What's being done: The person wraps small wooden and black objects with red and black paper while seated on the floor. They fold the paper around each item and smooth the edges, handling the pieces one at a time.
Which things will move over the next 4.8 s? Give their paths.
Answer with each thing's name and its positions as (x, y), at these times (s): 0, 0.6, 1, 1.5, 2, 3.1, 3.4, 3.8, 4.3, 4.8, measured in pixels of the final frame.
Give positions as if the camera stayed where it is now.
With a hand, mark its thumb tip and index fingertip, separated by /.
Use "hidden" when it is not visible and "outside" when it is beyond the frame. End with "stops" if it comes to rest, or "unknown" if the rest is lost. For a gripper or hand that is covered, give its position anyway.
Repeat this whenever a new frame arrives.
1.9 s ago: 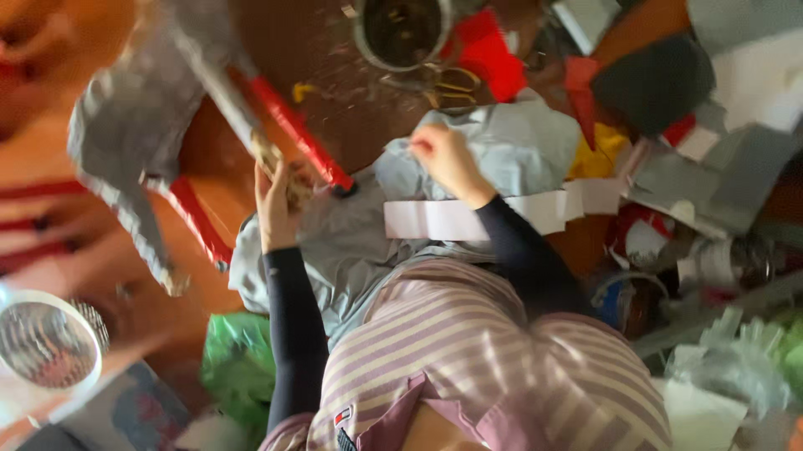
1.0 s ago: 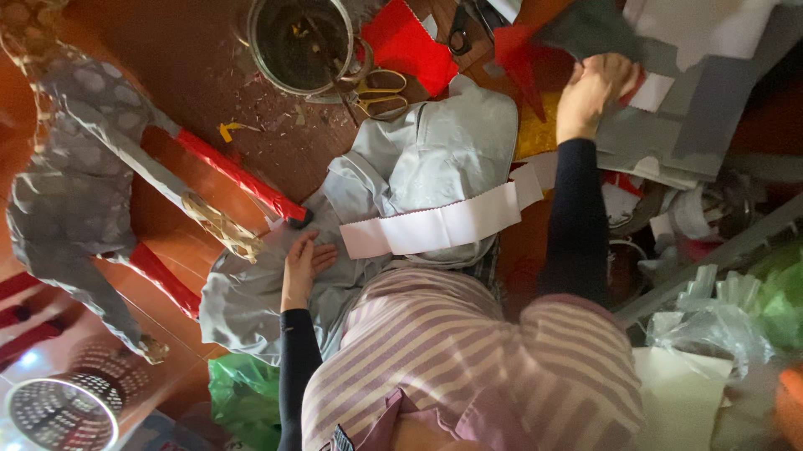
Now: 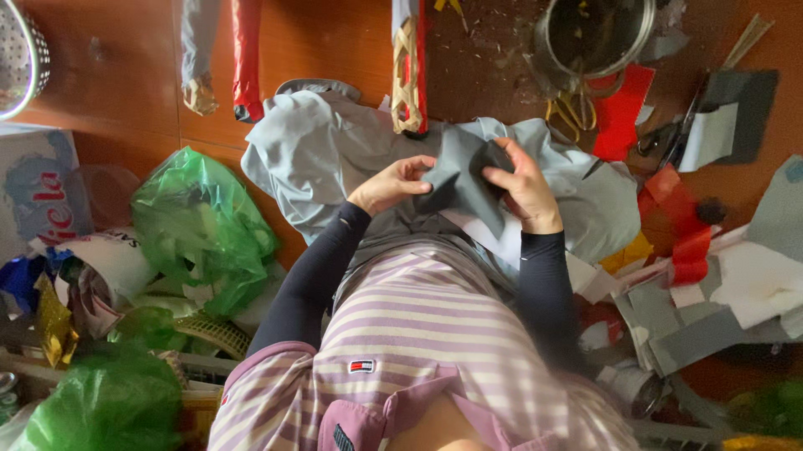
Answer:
single black paper sheet: (464, 175) (401, 144) (409, 141) (397, 132) (390, 89) (400, 88) (412, 89) (418, 101) (438, 98) (428, 92)
left hand: (426, 181)/(437, 159) (365, 142)/(367, 121) (369, 133)/(383, 130) (364, 114)/(391, 115) (396, 131)/(388, 97) (397, 96)/(406, 82) (396, 76)/(399, 60) (419, 59)/(397, 28) (430, 64)/(406, 28) (430, 64)/(412, 33)
right hand: (488, 167)/(486, 141) (444, 148)/(444, 112) (475, 128)/(482, 87) (419, 182)/(410, 153) (419, 95)/(431, 92) (416, 83)/(430, 76) (416, 76)/(427, 67) (417, 62)/(427, 62) (468, 131)/(463, 125) (431, 89)/(435, 88)

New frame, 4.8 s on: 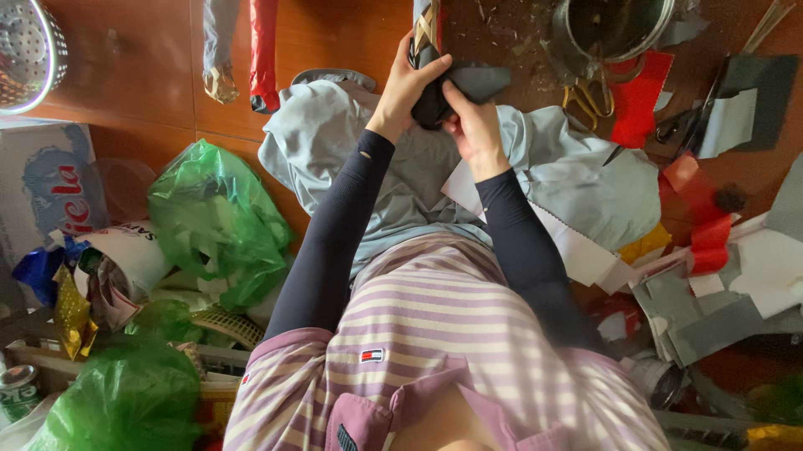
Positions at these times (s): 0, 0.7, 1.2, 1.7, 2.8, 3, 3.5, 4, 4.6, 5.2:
gray paper horse figure on bamboo frame: (427, 20) (430, 18) (430, 17) (427, 4) outside outside outside outside stops
single black paper sheet: (449, 88) (440, 79) (430, 85) (427, 82) (433, 87) (433, 86) (436, 96) (434, 120) stops
long red paper strip with white back: hidden hidden hidden hidden (645, 116) (605, 131) (565, 135) (535, 150) (542, 127) (580, 60)
left hand: (447, 58)/(428, 26) (444, 57)/(433, 26) (440, 58)/(430, 26) (448, 51)/(432, 45) (457, 48)/(449, 76) (457, 47)/(450, 76) (450, 48)/(452, 60) (366, 64)/(403, 72) (407, 85)/(414, 90) (414, 83)/(408, 76)
right hand: (449, 84)/(452, 83) (448, 74)/(451, 55) (441, 59)/(450, 48) (476, 144)/(488, 122) outside outside (509, 50)/(505, 14) (429, 110)/(409, 95) (475, 117)/(456, 142) (474, 88)/(479, 76)

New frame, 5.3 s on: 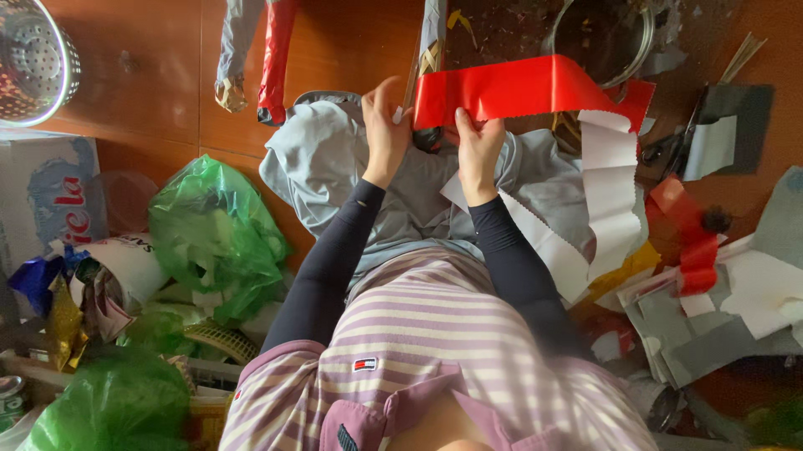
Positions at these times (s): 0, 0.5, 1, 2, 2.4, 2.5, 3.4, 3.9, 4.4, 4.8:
gray paper horse figure on bamboo frame: (433, 31) (436, 30) (446, 25) (435, 19) (437, 20) (437, 20) (452, 2) outside stops
single black paper sheet: (428, 138) (436, 142) hidden hidden hidden hidden (435, 150) (425, 153) (416, 155) (420, 157)
long red paper strip with white back: (558, 85) (558, 90) (561, 128) (497, 58) (486, 82) (484, 75) (491, 88) outside (478, 47) (475, 36)
left hand: (406, 104)/(398, 90) (449, 113)/(431, 85) (426, 95)/(440, 79) (510, 88)/(526, 28) (448, 96)/(435, 76) (450, 98)/(432, 75) (445, 112)/(408, 53) (503, 17)/outside (444, 83)/(417, 34) (446, 94)/(413, 36)
right hand: (460, 108)/(465, 98) (465, 118)/(456, 124) (436, 87)/(448, 70) (451, 92)/(463, 74) (469, 90)/(463, 86) (483, 94)/(483, 91) (441, 65)/(435, 52) (426, 84)/(449, 54) (456, 75)/(446, 86) (424, 34)/(429, 45)

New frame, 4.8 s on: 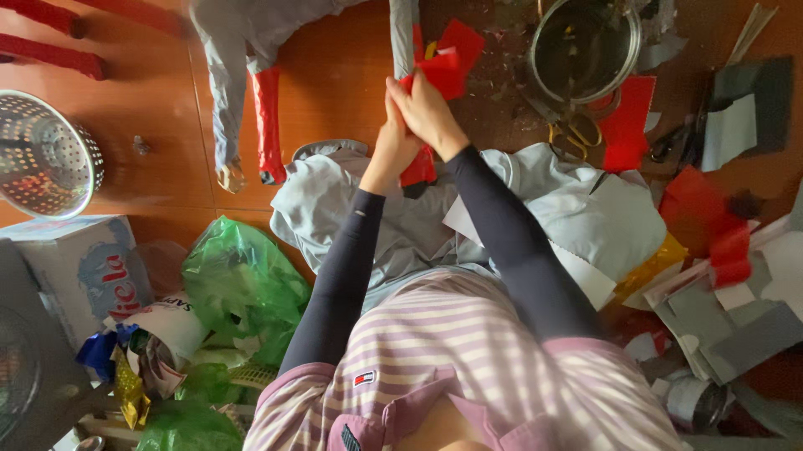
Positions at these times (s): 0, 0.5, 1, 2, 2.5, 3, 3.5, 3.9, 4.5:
gray paper horse figure on bamboo frame: (320, 15) (316, 10) (308, 12) outside outside (297, 5) outside outside (295, 2)
long red paper strip with white back: (442, 73) (381, 75) (448, 46) (381, 68) (427, 39) (413, 138) (399, 84) (407, 107) (408, 95)
thin wooden glue stick: hidden (622, 57) (622, 57) (622, 57) (622, 57) (622, 57) (622, 57) (596, 93) (515, 126)
left hand: (426, 128)/(387, 85) (378, 70)/(320, 32) (433, 49)/outside (368, 49)/(318, 11) (411, 38)/outside (413, 62)/(386, 34) (363, 9)/outside (398, 2)/outside (386, 4)/outside
right hand: (395, 82)/(404, 89) (401, 63)/(393, 65) (436, 69)/(431, 72) (400, 46)/(390, 47) (437, 50)/(427, 54) (399, 41)/(404, 45) (404, 30)/(395, 32) (550, 130)/(565, 107) (508, 138)/(507, 119)

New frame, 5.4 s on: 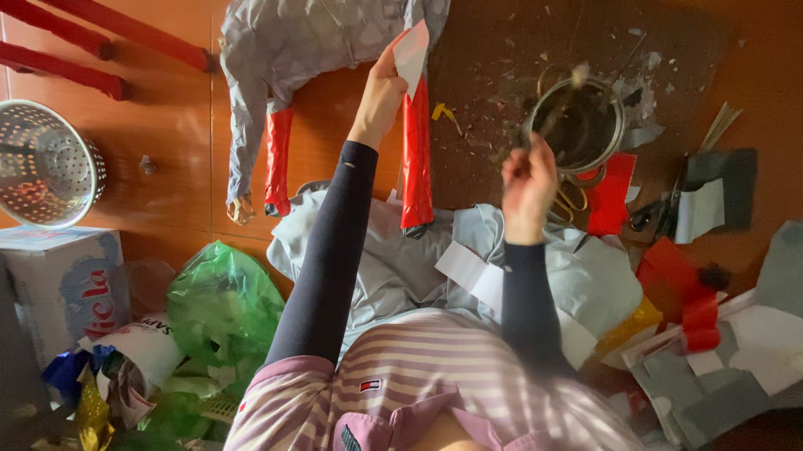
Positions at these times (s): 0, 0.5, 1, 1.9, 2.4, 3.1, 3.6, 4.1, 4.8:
gray paper horse figure on bamboo frame: (324, 48) (331, 50) (329, 49) (333, 53) (319, 63) (387, 126) (391, 74) stops
single black paper sheet: (414, 231) (418, 230) (415, 231) (416, 243) (412, 238) (484, 217) (533, 202) stops
long red paper strip with white back: (415, 138) (421, 141) (417, 130) (418, 151) (413, 147) (503, 150) (512, 145) stops
thin wooden glue stick: (550, 119) (631, 176) stops
stack of black paper sheets: (730, 185) (730, 185) (730, 185) (730, 185) (730, 185) (730, 185) (730, 185) (714, 219) (692, 264)
small gray paper piece: (700, 208) (700, 208) (700, 208) (700, 208) (700, 208) (700, 208) (700, 208) (700, 208) (645, 239)
left hand: (404, 88)/(411, 32) (415, 50)/(417, 27) (418, 76)/(398, 51) (343, 185)/(335, 161) (200, 203)/(215, 183) (321, 195)/(342, 188) (444, 321)/(443, 321) (412, 317)/(401, 326) (405, 300)/(395, 320)
right hand: (541, 151)/(535, 137) (447, 117)/(438, 116) (435, 96)/(432, 91) (420, 71)/(412, 69) (421, 225)/(397, 212) (527, 182)/(510, 175) (620, 243)/(612, 236) (667, 292)/(668, 290) (644, 253)/(644, 245)

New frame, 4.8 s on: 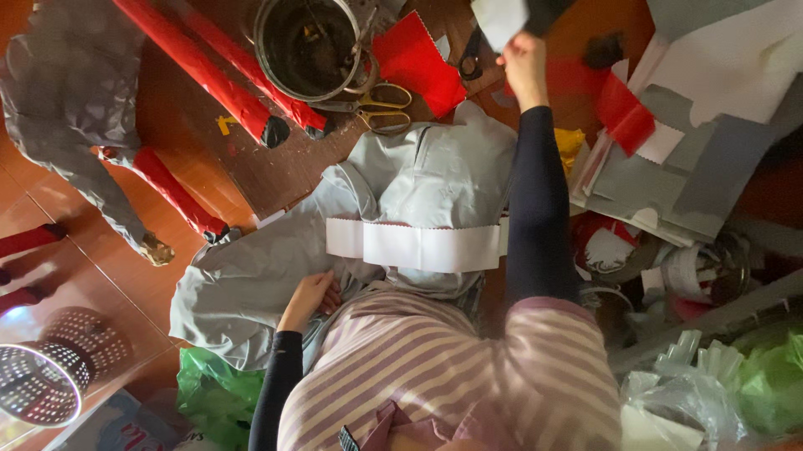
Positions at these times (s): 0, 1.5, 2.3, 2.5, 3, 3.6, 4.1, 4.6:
stack of black paper sheets: (546, 13) (490, 44) (345, 222) (341, 227) (348, 205) (343, 199) (339, 206) (344, 201)
small gray paper piece: (499, 20) outside outside stops
left hand: (331, 271)/(337, 291) (342, 256)/(349, 243) (333, 237)/(338, 224) (335, 239)/(341, 225) (331, 233)/(343, 218) (319, 232)/(343, 218) stops
right hand: (506, 38)/(499, 30) (470, 126)/(476, 129) (379, 302)/(389, 316) (384, 201)/(384, 184) (396, 183)/(408, 178) (394, 176)/(405, 176) (391, 183)/(405, 179) (392, 176)/(404, 176)

